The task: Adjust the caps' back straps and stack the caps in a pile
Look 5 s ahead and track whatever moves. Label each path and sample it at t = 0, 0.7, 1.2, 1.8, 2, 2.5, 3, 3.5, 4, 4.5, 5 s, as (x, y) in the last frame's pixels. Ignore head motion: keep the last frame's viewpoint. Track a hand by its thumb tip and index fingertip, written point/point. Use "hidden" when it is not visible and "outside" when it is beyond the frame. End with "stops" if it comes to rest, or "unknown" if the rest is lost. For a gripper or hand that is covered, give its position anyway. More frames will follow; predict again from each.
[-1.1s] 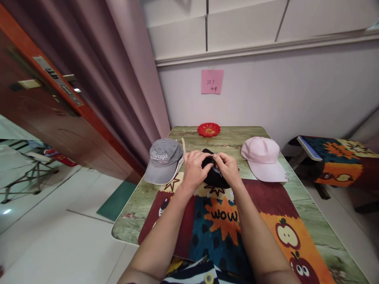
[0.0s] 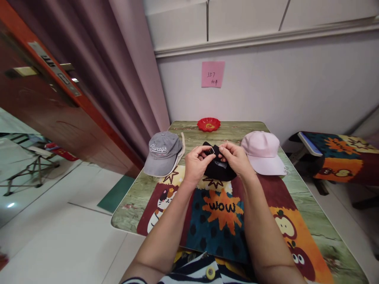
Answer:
left hand: (215, 155)/(212, 149) (214, 156)/(212, 149) (214, 159)/(214, 152) (213, 161)/(214, 153) (213, 161)/(214, 154) (211, 162)/(215, 156) (214, 161)/(217, 156) (213, 161)/(211, 158) (211, 156)/(209, 158) (200, 152)/(197, 150) (207, 156)/(206, 154)
right hand: (219, 147)/(219, 152) (217, 149)/(218, 154) (217, 154)/(217, 159) (217, 155)/(215, 156) (217, 155)/(215, 157) (217, 158)/(216, 161) (217, 157)/(217, 161) (216, 156)/(215, 159) (210, 161)/(209, 153) (213, 160)/(210, 152) (215, 160)/(209, 152)

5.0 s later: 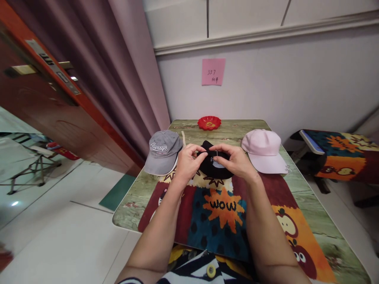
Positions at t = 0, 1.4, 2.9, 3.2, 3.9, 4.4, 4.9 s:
black baseball cap: (214, 164) (218, 165) (219, 168) (219, 169) (219, 170) (217, 168) (214, 166)
left hand: (207, 154)/(206, 153) (219, 161)/(214, 158) (220, 160)/(218, 154) (220, 163)/(219, 157) (218, 164)/(219, 157) (214, 162)/(211, 148) (207, 155)/(204, 155)
right hand: (216, 158)/(210, 150) (217, 150)/(219, 154) (220, 156)/(221, 159) (220, 157)/(221, 161) (217, 158)/(219, 160) (213, 160)/(212, 155) (213, 159)/(212, 154)

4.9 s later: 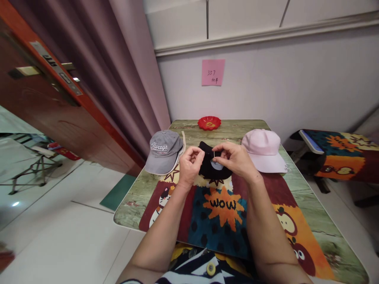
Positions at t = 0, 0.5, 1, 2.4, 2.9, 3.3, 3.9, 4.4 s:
black baseball cap: (214, 165) (212, 166) (211, 164) (213, 163) (209, 162) (211, 162) (215, 156) (200, 139)
left hand: (207, 154)/(204, 154) (210, 154)/(207, 158) (198, 153)/(196, 157) (199, 157)/(205, 155) (191, 161)/(196, 157) (188, 148)/(191, 144) (197, 156)/(204, 157) (184, 143)/(191, 140)
right hand: (213, 158)/(213, 153) (214, 159)/(211, 153) (215, 160)/(213, 154) (241, 155)/(231, 148) (230, 160)/(224, 153) (233, 147)/(234, 147) (232, 140)/(238, 147) (222, 145)/(222, 152)

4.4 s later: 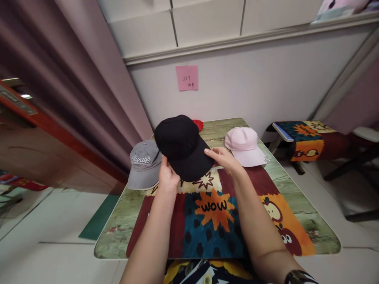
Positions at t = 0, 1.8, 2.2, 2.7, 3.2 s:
black baseball cap: (182, 147) (243, 140) (244, 140) (243, 143) (243, 143)
left hand: (167, 152)/(174, 148) (197, 172)/(197, 175) (197, 173)/(198, 175) (197, 174)/(198, 177) (191, 176)/(192, 180)
right hand: (204, 150)/(205, 156) (262, 150)/(271, 149) (252, 151)/(264, 145) (246, 154)/(260, 149) unknown

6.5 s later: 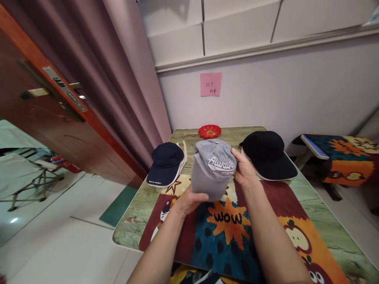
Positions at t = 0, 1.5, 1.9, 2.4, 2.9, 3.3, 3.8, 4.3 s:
gray "Always" cap: (213, 168) (223, 181) (223, 185) stops
left hand: (207, 197)/(208, 180) (212, 166)/(209, 164) (217, 169)/(215, 167) (218, 167)/(215, 163) (212, 166)/(211, 161) (214, 166)/(211, 160) stops
right hand: (229, 149)/(227, 146) (227, 154)/(230, 159) (215, 165)/(218, 169) (216, 160)/(219, 166) (224, 153)/(221, 160) (220, 160)/(220, 166) (215, 158)/(220, 169) (214, 163)/(220, 173)

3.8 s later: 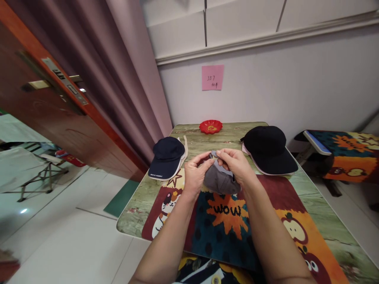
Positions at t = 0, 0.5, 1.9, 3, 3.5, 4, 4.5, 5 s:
left hand: (215, 160)/(211, 152) (216, 161)/(212, 154) (211, 166)/(214, 157) (208, 157)/(208, 159) (208, 158)/(205, 162) (217, 162)/(210, 164) (207, 155)/(209, 161) (218, 166)/(214, 162)
right hand: (215, 151)/(220, 163) (214, 156)/(219, 166) (212, 162)/(209, 157) (215, 166)/(212, 161) (228, 165)/(229, 167) (221, 159)/(219, 158) (211, 163)/(212, 163) (218, 154)/(223, 162)

